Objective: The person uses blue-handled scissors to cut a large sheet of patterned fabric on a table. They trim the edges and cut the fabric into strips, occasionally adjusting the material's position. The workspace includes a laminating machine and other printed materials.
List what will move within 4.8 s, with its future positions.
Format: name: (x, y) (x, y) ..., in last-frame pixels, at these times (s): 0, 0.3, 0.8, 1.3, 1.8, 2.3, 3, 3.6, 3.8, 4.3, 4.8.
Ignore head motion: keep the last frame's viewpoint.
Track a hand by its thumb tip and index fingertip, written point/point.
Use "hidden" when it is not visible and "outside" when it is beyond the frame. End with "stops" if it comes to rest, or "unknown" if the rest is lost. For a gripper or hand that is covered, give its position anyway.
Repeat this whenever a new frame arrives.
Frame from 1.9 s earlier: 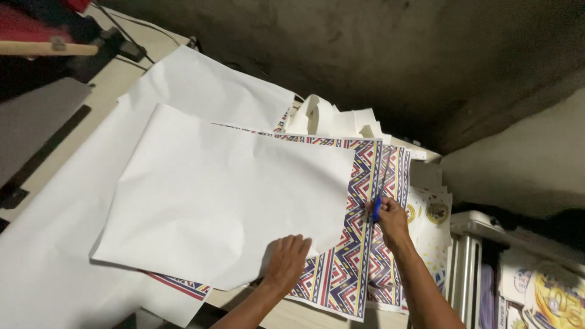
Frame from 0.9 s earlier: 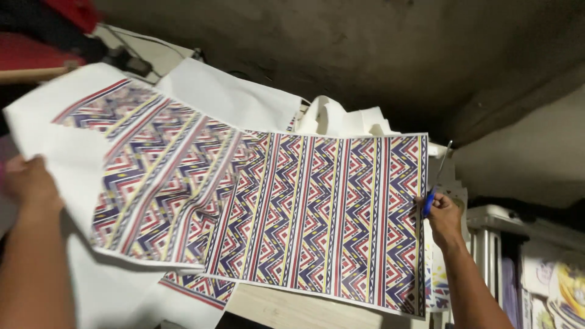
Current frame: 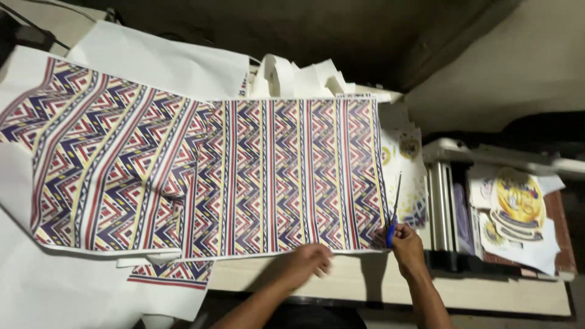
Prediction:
blue-handled scissors: (393, 219) (399, 224) (388, 303) (361, 296) (360, 294) (360, 273) (359, 258) (358, 242) (357, 242) (356, 227) (354, 227)
large zigzag-patterned sheet: (201, 174) (204, 177) (209, 182) (213, 181) (209, 180) (209, 181) (211, 181) (212, 181) (215, 181) (216, 181) (223, 180)
left hand: (328, 254)/(330, 257) (340, 250)/(345, 255) (341, 246)/(339, 245) (344, 248)/(340, 245) (338, 244)/(339, 245) (340, 248)/(340, 250) (342, 248)/(340, 251) (343, 248)/(343, 249) (343, 248)/(344, 249) (343, 251)/(343, 255) (357, 266)/(358, 246)
right hand: (382, 232)/(382, 229) (388, 236)/(395, 232) (386, 317)/(383, 314) (356, 297)/(356, 306) (354, 300)/(354, 304) (355, 273)/(353, 283) (351, 258)/(349, 266) (350, 241)/(347, 246) (350, 240)/(347, 247) (347, 227)/(345, 233) (349, 229)/(346, 232)

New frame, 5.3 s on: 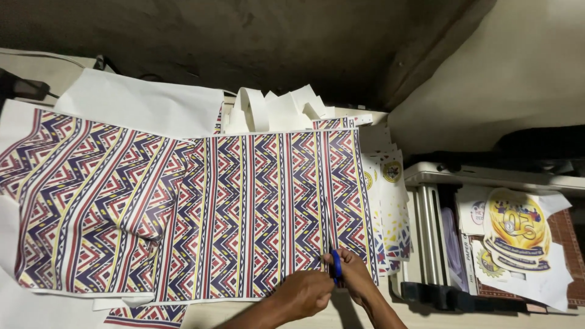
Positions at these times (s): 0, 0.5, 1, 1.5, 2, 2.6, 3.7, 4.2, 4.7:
blue-handled scissors: (335, 254) (334, 250) (334, 232) (333, 216) (334, 204) (332, 190) (327, 201) (365, 209) outside
large zigzag-patterned sheet: (186, 215) (182, 214) (179, 216) (180, 217) (180, 218) (179, 219) (172, 218) (195, 221) (193, 224)
left hand: (325, 294)/(317, 294) (325, 301)/(321, 301) (324, 304)/(318, 305) (325, 305)/(318, 306) (323, 310)/(318, 310) (326, 319)/(316, 315) (325, 309)/(320, 307) (300, 303)/(307, 281) (298, 307)/(306, 302)
right hand: (325, 255)/(329, 259) (323, 250)/(325, 253) (323, 233)/(324, 239) (323, 216)/(323, 221) (323, 204)/(323, 212) (322, 191)/(322, 198) (319, 207)/(324, 212) (356, 210)/(367, 211) outside

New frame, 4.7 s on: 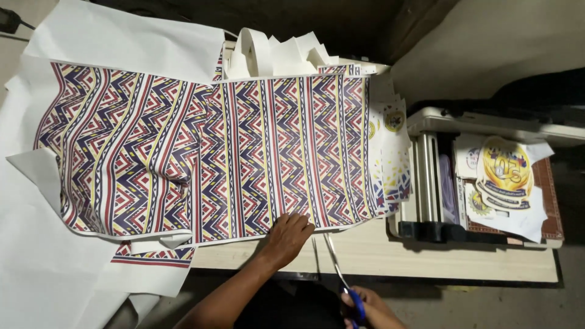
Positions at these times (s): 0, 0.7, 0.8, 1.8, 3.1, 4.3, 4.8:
blue-handled scissors: (346, 286) (331, 264) (331, 264) (330, 261) (327, 232) (323, 203) (322, 190)
right hand: (344, 296)/(347, 299) (325, 264)/(325, 273) (325, 264)/(325, 273) (324, 262)/(325, 271) (318, 231)/(318, 237) (314, 204)/(317, 214) (314, 190)/(313, 199)

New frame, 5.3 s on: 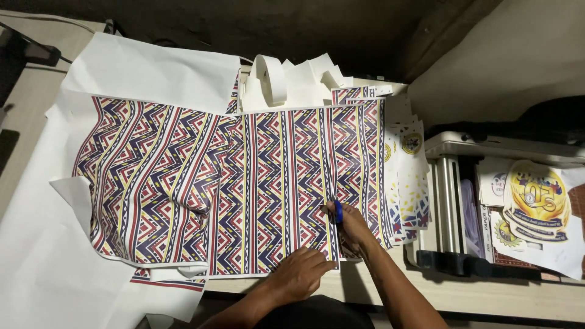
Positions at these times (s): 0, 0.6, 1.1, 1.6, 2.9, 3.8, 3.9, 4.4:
blue-handled scissors: (337, 203) (335, 188) (335, 174) (336, 162) (341, 147) (356, 276) (357, 314) outside
large zigzag-patterned sheet: (221, 192) (221, 190) (220, 191) (220, 191) (221, 191) (233, 189) (232, 187) (236, 179)
left hand: (318, 276)/(335, 265) (317, 277)/(334, 268) (316, 279)/(334, 270) (314, 283)/(334, 273) (316, 278)/(328, 255) (309, 280)/(314, 260) (313, 285)/(316, 270) (312, 264)/(315, 264)
right hand: (328, 204)/(326, 214) (327, 189)/(325, 197) (326, 176)/(325, 185) (326, 163)/(325, 170) (340, 157)/(340, 154) (353, 283)/(353, 285) (353, 320)/(352, 322) outside

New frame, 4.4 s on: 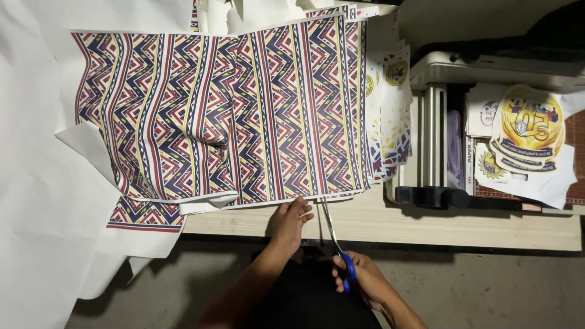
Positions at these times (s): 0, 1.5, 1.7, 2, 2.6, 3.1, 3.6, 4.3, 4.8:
blue-handled scissors: (340, 254) (326, 229) (326, 229) (329, 228) (327, 220) (327, 206) (326, 189) (324, 169) (321, 151)
large zigzag-patterned sheet: (218, 117) (217, 119) (221, 122) (223, 122) (220, 123) (221, 123) (224, 125) stops
left hand: (299, 199)/(302, 200) (306, 193)/(307, 199) (305, 193)/(306, 199) (307, 193)/(308, 197) (307, 197)/(309, 202) (308, 199)/(308, 207) (308, 203)/(309, 207) (309, 202)/(310, 207) (308, 206)/(312, 217)
right hand: (335, 256)/(336, 263) (319, 231)/(322, 238) (320, 231)/(321, 238) (323, 230)/(324, 238) (320, 223)/(322, 229) (319, 207)/(319, 212) (317, 187)/(316, 194) (313, 170)/(315, 176) (310, 155)/(312, 162)

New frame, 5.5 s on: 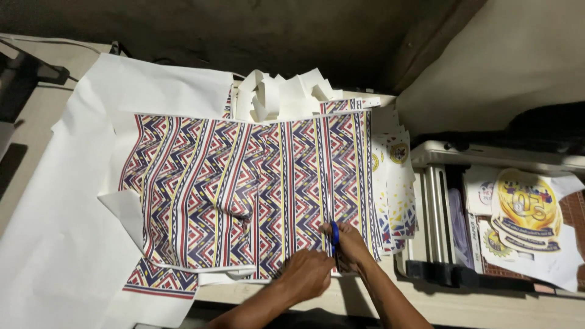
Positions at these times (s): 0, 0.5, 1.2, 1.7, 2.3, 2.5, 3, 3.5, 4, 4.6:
blue-handled scissors: (334, 224) (331, 215) (333, 203) (333, 190) (334, 175) (332, 170) (329, 190) (337, 186) (347, 178) (403, 150)
large zigzag-patterned sheet: (245, 196) (243, 197) (238, 198) (237, 198) (236, 198) (235, 199) (228, 203) (241, 201) (241, 199) (159, 201)
left hand: (325, 272)/(324, 272) (319, 279)/(315, 282) (317, 282)/(313, 285) (316, 287)/(311, 289) (316, 290)/(311, 290) (315, 294)/(309, 293) (324, 292)/(314, 286) (213, 236)/(209, 233) (156, 233)/(146, 231) outside
right hand: (324, 225)/(322, 228) (322, 217)/(324, 222) (322, 205)/(325, 210) (322, 191)/(325, 197) (323, 177)/(327, 184) (321, 173)/(322, 179) (323, 201)/(326, 195) (333, 195)/(336, 190) (340, 188)/(343, 182) (388, 153)/(401, 151)

